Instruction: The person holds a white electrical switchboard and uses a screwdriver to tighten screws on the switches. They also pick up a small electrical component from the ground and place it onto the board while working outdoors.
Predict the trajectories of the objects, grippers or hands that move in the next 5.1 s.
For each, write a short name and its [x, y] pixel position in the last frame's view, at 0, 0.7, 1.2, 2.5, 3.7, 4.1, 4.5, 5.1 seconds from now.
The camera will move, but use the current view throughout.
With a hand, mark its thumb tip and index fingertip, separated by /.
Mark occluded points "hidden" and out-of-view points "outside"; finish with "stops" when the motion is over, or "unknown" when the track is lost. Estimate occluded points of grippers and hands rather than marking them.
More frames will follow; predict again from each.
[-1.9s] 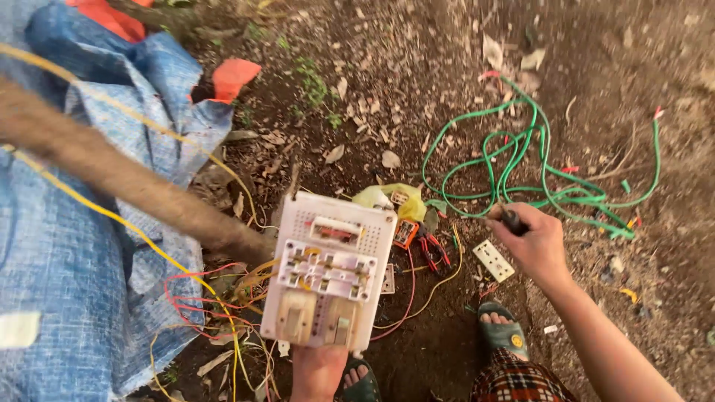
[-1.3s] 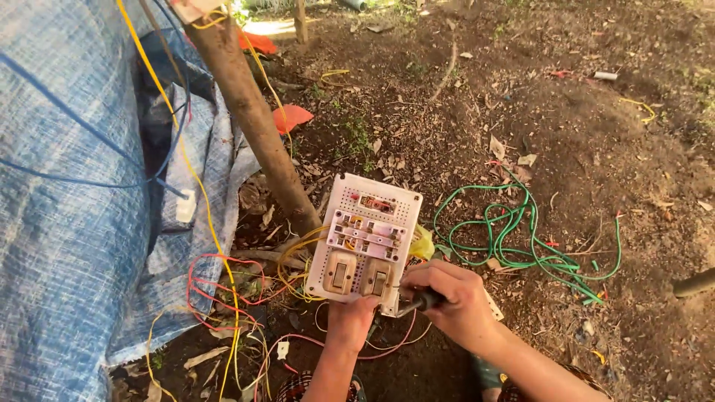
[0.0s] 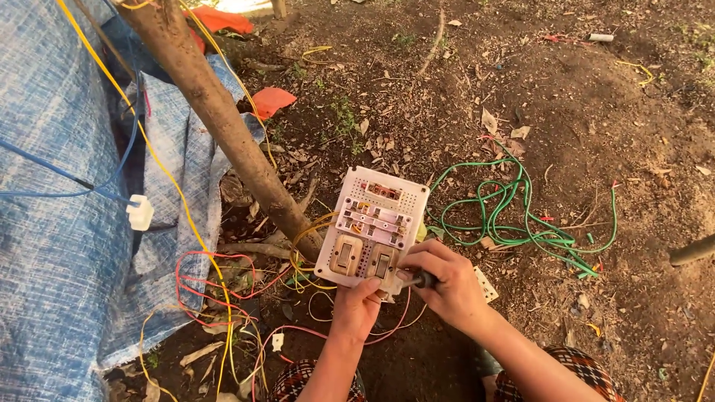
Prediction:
black-handled screwdriver: [418, 279] [416, 225] [454, 205] [420, 236] [420, 233] [420, 234] [415, 237] [414, 241]
left hand: [376, 284]/[365, 254] [368, 265]/[361, 264] [365, 268]/[365, 268] [382, 270]/[372, 277] [388, 271]/[373, 277] [386, 269]/[368, 275] [390, 270]/[374, 275] [386, 270]/[373, 270]
right hand: [406, 282]/[399, 264] [416, 252]/[409, 236] [454, 222]/[456, 203] [410, 245]/[418, 228] [407, 246]/[408, 218] [409, 250]/[406, 217] [404, 251]/[407, 223] [404, 252]/[411, 228]

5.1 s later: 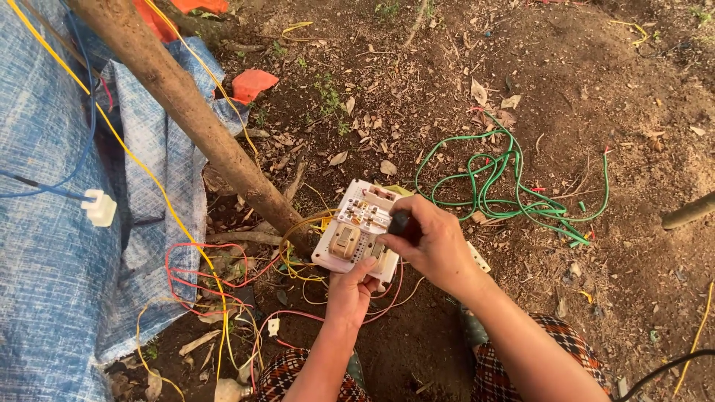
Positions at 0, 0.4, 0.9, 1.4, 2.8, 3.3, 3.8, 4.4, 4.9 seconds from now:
white electrical switchboard: [362, 224] [343, 213] [329, 209] [321, 208] [313, 206] [317, 209] [313, 206] [314, 205] [325, 211]
black-handled screwdriver: [397, 227] [408, 239] [392, 247] [385, 250] [389, 252] [380, 252] [378, 250] [380, 248] [390, 255]
left hand: [374, 256]/[362, 257] [364, 254]/[344, 239] [362, 262]/[325, 227] [356, 263]/[316, 227] [346, 263]/[315, 228] [346, 267]/[322, 236] [344, 264]/[319, 233] [345, 263]/[317, 226] [346, 269]/[326, 239]
right hand: [387, 239]/[393, 214] [412, 245]/[411, 234] [405, 258]/[401, 248] [398, 257]/[391, 245] [391, 262]/[385, 248] [389, 261]/[383, 246] [387, 258]/[375, 243] [386, 257]/[381, 242] [386, 264]/[384, 252]

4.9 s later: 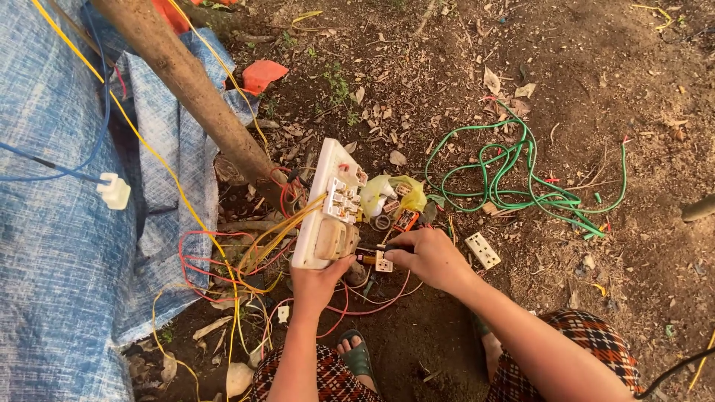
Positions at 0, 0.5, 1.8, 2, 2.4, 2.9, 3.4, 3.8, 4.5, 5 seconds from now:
white electrical switchboard: [332, 204] [332, 204] [349, 200] [354, 200] [349, 209] [339, 205] [317, 198] [320, 199] [335, 207] [326, 204]
black-handled screwdriver: [395, 248] [390, 251] [415, 222] [407, 224] [400, 224] [398, 225] [402, 242] [398, 241] [400, 255] [390, 258]
left hand: [352, 262]/[333, 232] [357, 262]/[335, 229] [359, 260]/[336, 220] [367, 265]/[344, 222] [377, 283]/[349, 235] [365, 272]/[335, 231] [360, 260]/[321, 221] [363, 261]/[323, 224] [358, 269]/[337, 238] [355, 268]/[331, 233]
right hand: [391, 257]/[390, 246] [396, 263]/[397, 251] [393, 236]/[396, 238] [381, 242]/[389, 237] [368, 253]/[375, 235] [382, 242]/[391, 247] [408, 252]/[400, 228] [410, 248]/[397, 228] [405, 264]/[396, 248] [397, 266]/[390, 247]

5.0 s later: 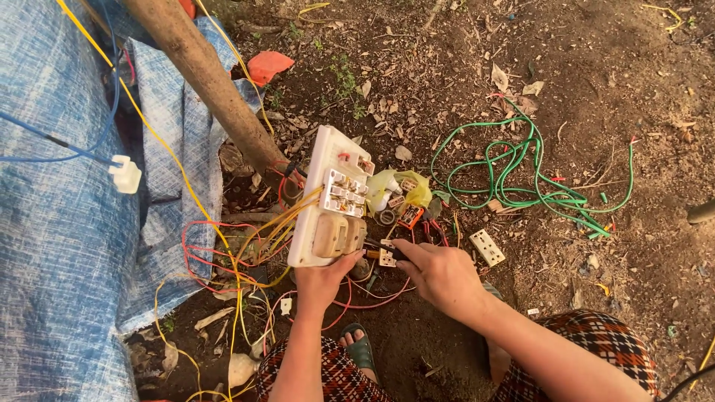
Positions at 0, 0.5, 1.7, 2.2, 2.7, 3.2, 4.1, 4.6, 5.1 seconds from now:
white electrical switchboard: [333, 198] [324, 195] [337, 201] [318, 193] [336, 200] [351, 204] [353, 217] [348, 217] [337, 213]
black-handled screwdriver: [397, 252] [393, 244] [392, 255] [404, 234] [391, 237] [411, 224] [423, 221] [421, 222] [417, 223]
left hand: [361, 262]/[337, 227] [359, 258]/[331, 219] [358, 265]/[342, 235] [342, 253]/[314, 214] [366, 266]/[343, 229] [388, 288]/[378, 243] [355, 274]/[351, 234] [354, 261]/[346, 233] [346, 253]/[337, 230]
right hand: [403, 260]/[397, 242] [404, 247]/[393, 231] [403, 262]/[389, 247] [399, 246]/[388, 230] [380, 243]/[372, 234] [393, 253]/[388, 226] [400, 258]/[395, 225] [402, 240]/[393, 220] [397, 232]/[394, 212]

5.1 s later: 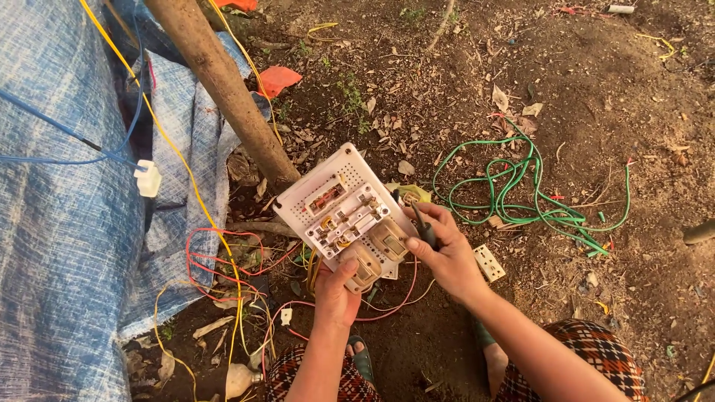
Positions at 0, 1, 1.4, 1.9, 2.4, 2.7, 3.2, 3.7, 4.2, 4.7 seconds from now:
white electrical switchboard: [346, 219] [347, 224] [350, 223] [350, 224] [347, 231] [354, 232] [350, 224] [343, 221] [353, 225] [354, 225]
black-handled screwdriver: [425, 231] [415, 241] [459, 223] [447, 221] [471, 208] [447, 223] [426, 248] [477, 227] [463, 234] [457, 232]
left hand: [353, 259]/[344, 236] [376, 281]/[364, 234] [352, 266]/[345, 234] [343, 259]/[344, 236] [307, 245]/[335, 236] [325, 242]/[343, 233] [370, 272]/[358, 235] [358, 270]/[348, 237] [360, 272]/[354, 243] [364, 272]/[357, 243]
right hand: [406, 239]/[403, 220] [397, 250]/[405, 226] [428, 228]/[423, 220] [441, 236]/[437, 204] [479, 200]/[489, 186] [432, 229]/[425, 216] [402, 251]/[411, 216] [474, 219]/[463, 200] [476, 246]/[464, 217] [456, 242]/[454, 216]

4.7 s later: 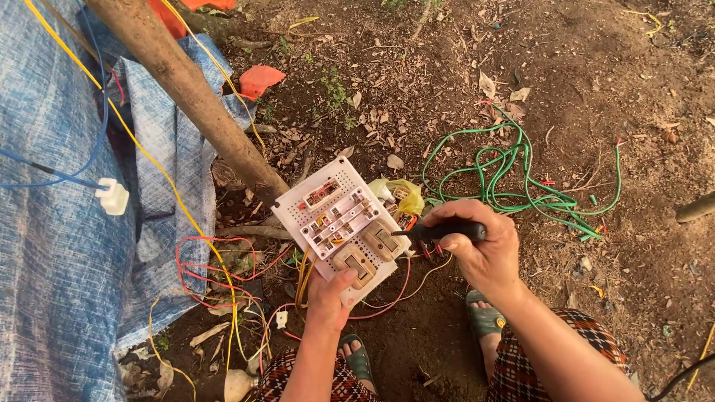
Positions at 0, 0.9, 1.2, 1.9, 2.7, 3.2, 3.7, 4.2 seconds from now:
white electrical switchboard: [340, 227] [348, 230] [345, 231] [316, 224] [297, 229] [309, 226] stops
black-handled screwdriver: [439, 231] [431, 227] [426, 232] [422, 245] [391, 252] [404, 245] [398, 241] [400, 238]
left hand: [352, 274]/[344, 245] [352, 277]/[348, 243] [349, 271]/[341, 242] [350, 286]/[327, 242] [324, 292]/[305, 247] [335, 287]/[320, 245] [332, 283]/[311, 236] [329, 280]/[314, 238]
right hand: [438, 242]/[436, 215] [417, 241]/[430, 214] [424, 240]/[418, 219] [432, 255]/[409, 234] [411, 268]/[390, 236] [409, 255]/[403, 250] [401, 254]/[393, 228] [414, 238]/[407, 229]

